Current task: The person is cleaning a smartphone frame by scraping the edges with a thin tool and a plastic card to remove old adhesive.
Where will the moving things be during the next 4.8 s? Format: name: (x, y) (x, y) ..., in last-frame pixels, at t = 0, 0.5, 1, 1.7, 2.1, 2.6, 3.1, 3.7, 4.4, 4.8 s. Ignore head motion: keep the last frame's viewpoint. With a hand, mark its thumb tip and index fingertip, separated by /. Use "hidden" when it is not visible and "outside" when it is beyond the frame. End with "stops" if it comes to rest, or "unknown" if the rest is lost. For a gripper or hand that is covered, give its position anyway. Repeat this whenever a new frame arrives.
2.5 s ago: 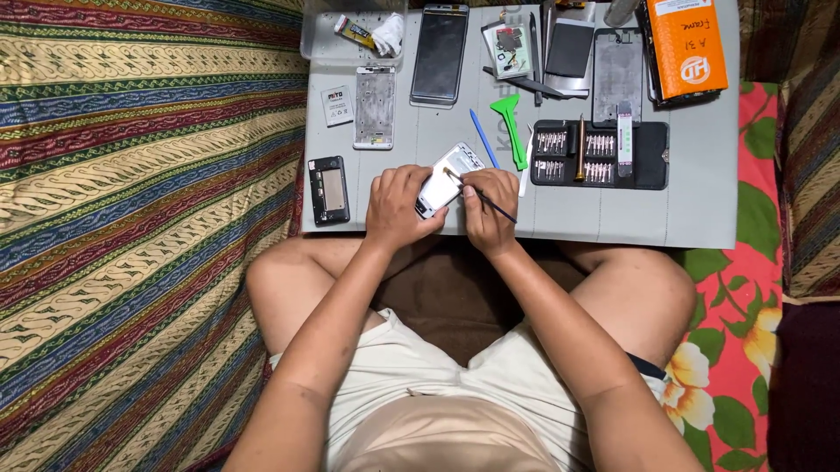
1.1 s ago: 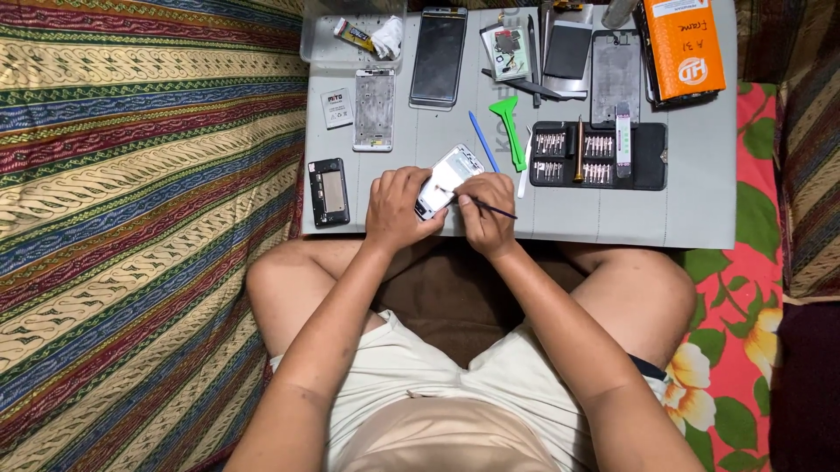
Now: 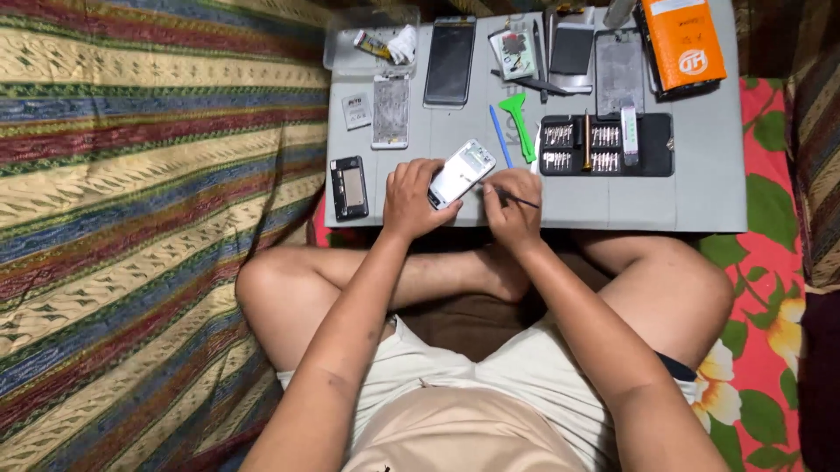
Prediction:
thin black-handled brush: (505, 195) (497, 209) (500, 213) (491, 185) (495, 196) (493, 196) (489, 198) (493, 201) (484, 198) (482, 197)
right hand: (488, 183)/(486, 186) (478, 203)/(477, 201) (483, 200)/(484, 202) (479, 179)/(480, 177) (480, 183)/(480, 187) (478, 188)/(479, 190) (475, 190)/(476, 192) (473, 192)/(475, 196) (468, 193)/(467, 189) (466, 193)/(464, 188)

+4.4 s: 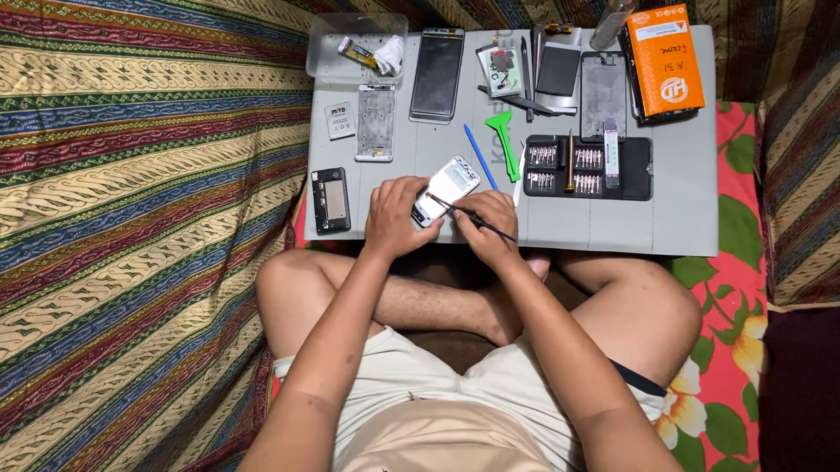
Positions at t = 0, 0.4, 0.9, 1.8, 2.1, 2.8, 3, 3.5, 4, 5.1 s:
thin black-handled brush: (471, 216) (469, 216) (484, 217) (465, 216) (466, 219) (461, 209) (463, 208) (461, 217) (465, 233) (468, 234)
right hand: (455, 211)/(454, 207) (453, 211)/(451, 206) (465, 213)/(460, 213) (446, 212)/(440, 209) (450, 216)/(445, 211) (448, 199)/(443, 195) (452, 196)/(448, 193) (452, 207)/(448, 203) (453, 220)/(449, 220) (451, 222)/(450, 224)

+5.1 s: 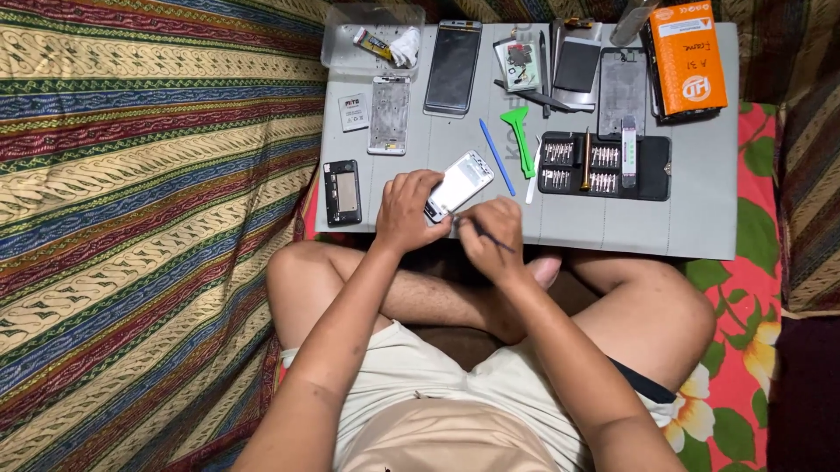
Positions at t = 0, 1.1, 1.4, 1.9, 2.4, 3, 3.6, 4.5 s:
thin black-handled brush: (480, 231) (494, 218) (488, 217) (464, 228) (465, 224) (495, 217) (502, 204) (491, 194)
left hand: (454, 218)/(442, 176) (453, 217)/(442, 177) (455, 218)/(443, 178) (445, 222)/(443, 176) (450, 221)/(444, 177) (452, 209)/(446, 185) (446, 203)/(451, 195) (443, 197)/(446, 193)
right hand: (463, 218)/(462, 221) (484, 204)/(480, 206) (478, 202)/(475, 202) (446, 210)/(445, 206) (450, 208)/(451, 205) (473, 207)/(467, 210) (474, 204)/(476, 201) (489, 190)/(484, 191)

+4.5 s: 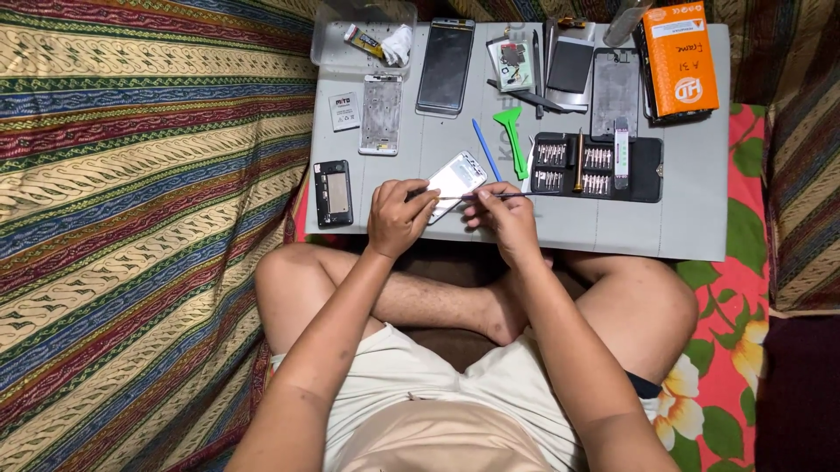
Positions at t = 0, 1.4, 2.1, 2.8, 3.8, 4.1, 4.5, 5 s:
silver smartphone frame with green circuit board: (450, 186) (450, 186) (447, 185) (447, 186) (448, 186) (447, 185) (438, 177) (436, 173)
thin black-handled brush: (484, 195) (485, 189) (500, 200) (498, 199) (479, 207) (486, 198) (474, 212) (471, 212)
left hand: (435, 198)/(439, 194) (413, 182)/(418, 176) (443, 218)/(422, 164) (443, 217)/(425, 167) (448, 222)/(427, 170) (446, 217)/(427, 172) (434, 207)/(421, 172) (429, 203)/(420, 173)
right hand: (483, 191)/(477, 192) (493, 188)/(487, 184) (493, 193)/(482, 192) (494, 193)/(483, 191) (482, 201)/(472, 206) (489, 195)/(477, 196) (477, 205)/(468, 210) (474, 206)/(465, 213)

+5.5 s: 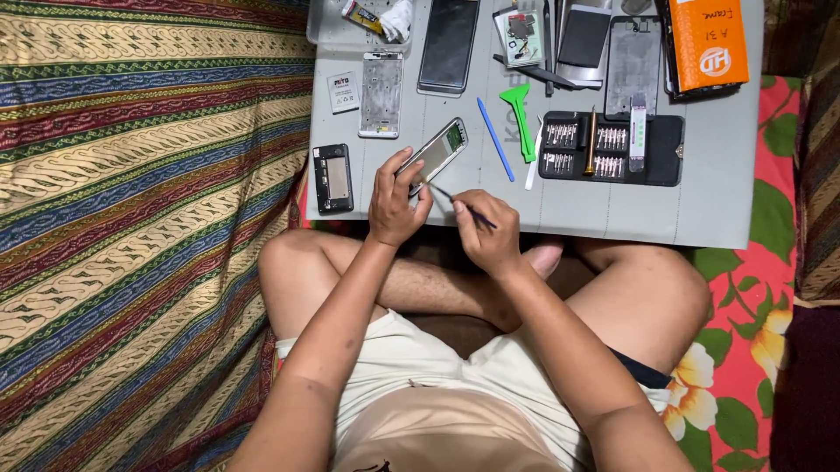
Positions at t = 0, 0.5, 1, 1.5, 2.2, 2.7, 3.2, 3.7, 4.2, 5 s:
silver smartphone frame with green circuit board: (433, 157) (433, 156) (434, 156) (434, 156) (433, 156) (441, 158) (435, 164) (439, 154) (452, 162) (452, 162)
thin black-handled brush: (463, 206) (467, 193) (488, 186) (487, 181) (478, 196) (485, 181) (484, 178) (485, 177) (472, 189) (461, 199)
left hand: (424, 183)/(424, 162) (424, 184)/(422, 160) (424, 185)/(424, 161) (424, 184)/(424, 162) (424, 184)/(423, 164) (421, 180)/(419, 157) (425, 177)/(442, 171) (432, 177)/(411, 147) (457, 196)/(424, 159) (456, 198)/(426, 154)
right hand: (458, 200)/(453, 202) (469, 195)/(463, 191) (488, 186)/(480, 184) (487, 183)/(482, 180) (478, 195)/(469, 188) (480, 186)/(472, 169) (478, 188)/(470, 171) (478, 187)/(472, 168) (466, 196)/(463, 183) (454, 198)/(448, 191)

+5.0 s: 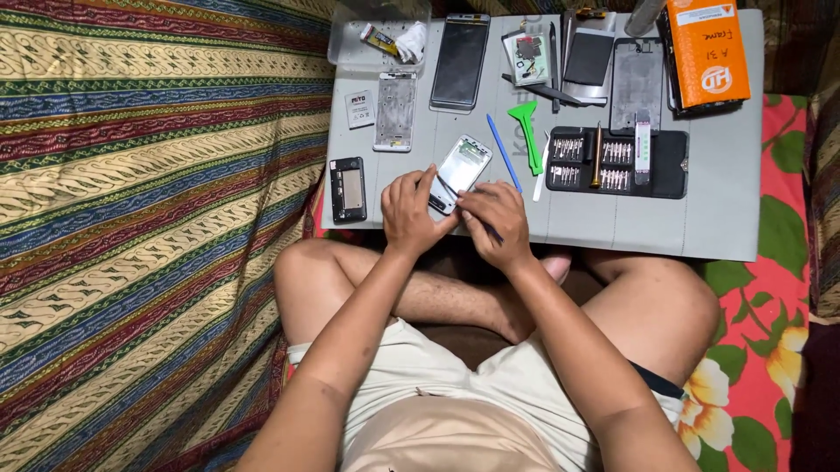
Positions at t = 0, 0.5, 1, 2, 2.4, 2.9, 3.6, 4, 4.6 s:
thin black-handled brush: (469, 208) (491, 177) (483, 179) (476, 181) (487, 173) stops
left hand: (464, 209)/(434, 166) (460, 214)/(440, 175) (464, 217)/(440, 183) (459, 215)/(440, 188) stops
right hand: (462, 208)/(456, 201) (488, 185)/(483, 169) (479, 191)/(474, 169) (475, 197)/(474, 173) (482, 190)/(483, 166) (477, 200)/(482, 167) (484, 193)/(477, 182) stops

